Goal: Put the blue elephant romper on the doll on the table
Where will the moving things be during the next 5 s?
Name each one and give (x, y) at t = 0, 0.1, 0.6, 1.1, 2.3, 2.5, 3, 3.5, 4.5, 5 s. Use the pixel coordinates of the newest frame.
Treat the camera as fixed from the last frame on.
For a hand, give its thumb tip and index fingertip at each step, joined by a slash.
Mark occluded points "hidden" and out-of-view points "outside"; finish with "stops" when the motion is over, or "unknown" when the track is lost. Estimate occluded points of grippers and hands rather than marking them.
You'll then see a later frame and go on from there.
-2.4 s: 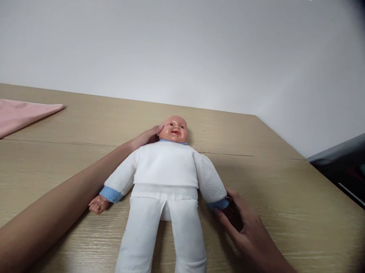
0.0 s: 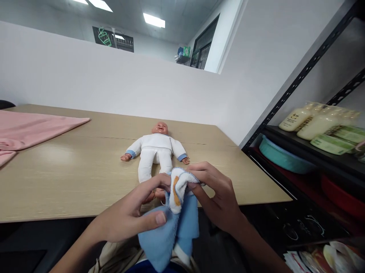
blue elephant romper: (173, 216) (172, 212) (179, 212) (165, 224) (149, 224) (150, 216) (155, 210) (150, 204) (158, 190) (161, 191)
left hand: (173, 216)/(179, 193) (178, 213)/(178, 194) (176, 202)/(178, 188) (162, 218)/(163, 199) (117, 234)/(140, 222) (136, 215)/(144, 207) (138, 198)/(139, 195) (139, 185)/(142, 177) (139, 177)/(138, 175) (160, 182)/(161, 167)
right hand: (190, 184)/(181, 181) (188, 185)/(179, 185) (186, 183)/(184, 182) (169, 210)/(161, 198) (149, 221)/(137, 208) (140, 220)/(134, 196) (154, 193)/(152, 185) (154, 192)/(153, 176) (167, 180)/(164, 175) (166, 174)/(163, 168)

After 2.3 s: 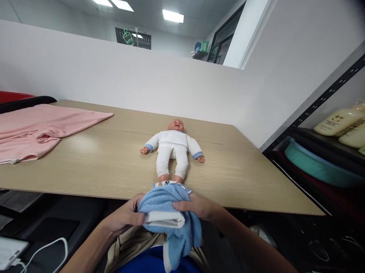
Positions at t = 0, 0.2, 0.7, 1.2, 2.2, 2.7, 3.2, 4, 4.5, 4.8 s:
blue elephant romper: (170, 214) (170, 207) (171, 202) (167, 197) (175, 185) (179, 186) (182, 185) (185, 178) (191, 189) (190, 192)
left hand: (144, 217)/(160, 211) (159, 204)/(163, 198) (156, 189)/(156, 187) (158, 178)/(160, 170) (158, 170)/(157, 168) (179, 177)/(179, 163) (179, 180)/(181, 177) (186, 174)/(186, 175) (187, 185)/(187, 180) (184, 186)/(186, 178)
right hand: (171, 211)/(158, 198) (162, 209)/(156, 187) (171, 186)/(169, 179) (172, 186)/(170, 171) (185, 176)/(181, 171) (184, 169)/(181, 164) (195, 177)/(185, 177) (194, 184)/(190, 176) (197, 196)/(198, 183) (196, 197)/(196, 184)

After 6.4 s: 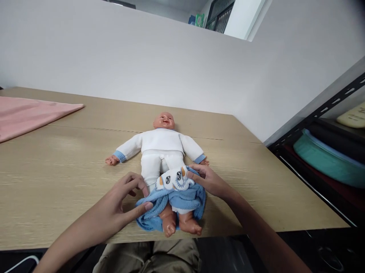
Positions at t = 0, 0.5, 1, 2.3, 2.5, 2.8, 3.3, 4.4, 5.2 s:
baby doll in white outfit: (163, 148) (163, 148) (163, 148) (162, 152) (161, 146) (163, 141) (165, 138) (156, 129) (159, 136)
blue elephant romper: (172, 199) (170, 192) (164, 177) (162, 171) (162, 164) (164, 155) (165, 155) (159, 147) (161, 153)
left hand: (150, 202)/(148, 196) (152, 182)/(149, 177) (150, 156)/(147, 158) (141, 153)/(145, 151) unknown
right hand: (185, 173)/(184, 178) (183, 165)/(183, 172) (174, 155)/(178, 159) (181, 152)/(177, 152) (178, 150)/(179, 150) (175, 135)/(175, 136) (178, 136)/(175, 136) unknown

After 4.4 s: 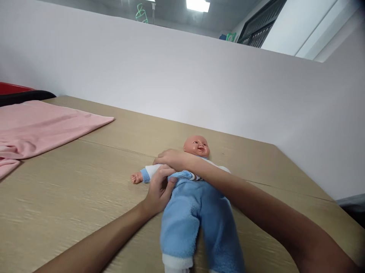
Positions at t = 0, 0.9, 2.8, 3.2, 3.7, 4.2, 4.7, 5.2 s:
baby doll in white outfit: (197, 180) (197, 187) (202, 185) (200, 181) (197, 185) (202, 190) (201, 186) (197, 184)
blue elephant romper: (198, 211) (196, 213) (205, 213) (199, 208) (195, 212) (201, 219) (199, 214) (199, 212)
left hand: (174, 176)/(177, 176) (170, 161)/(169, 163) (173, 181)/(176, 163) (168, 172)/(171, 156) (223, 184)/(222, 179) (239, 179)/(235, 178) (230, 175)/(227, 171) (219, 162)/(219, 160)

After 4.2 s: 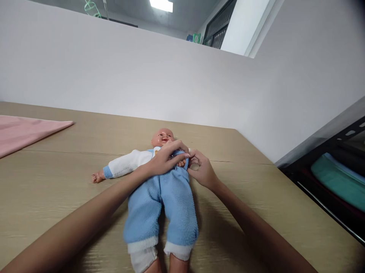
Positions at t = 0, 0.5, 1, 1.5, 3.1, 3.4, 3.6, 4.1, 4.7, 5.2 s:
left hand: (189, 156)/(188, 156) (187, 156)/(187, 154) (181, 148)/(182, 146) (177, 149)/(180, 149) (145, 166)/(142, 172) (142, 169)/(139, 175) (141, 166)/(139, 164) (164, 225)/(155, 202) (148, 272)/(141, 240) (131, 261)/(109, 227)
right hand: (184, 167)/(188, 161) (193, 159)/(194, 162) unknown

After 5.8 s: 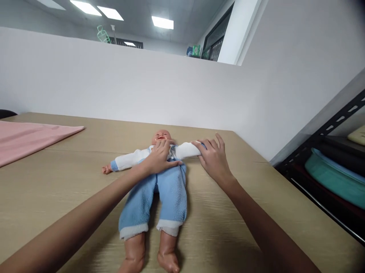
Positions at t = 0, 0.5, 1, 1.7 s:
baby doll in white outfit: (162, 164) (172, 160) (160, 156) (145, 151)
blue elephant romper: (158, 187) (163, 192) (152, 185) (137, 174)
left hand: (181, 163)/(176, 145) (197, 151)/(195, 144) unknown
right hand: (200, 153)/(190, 143) (203, 146)/(195, 134) (178, 169)/(175, 163) (154, 143)/(157, 149)

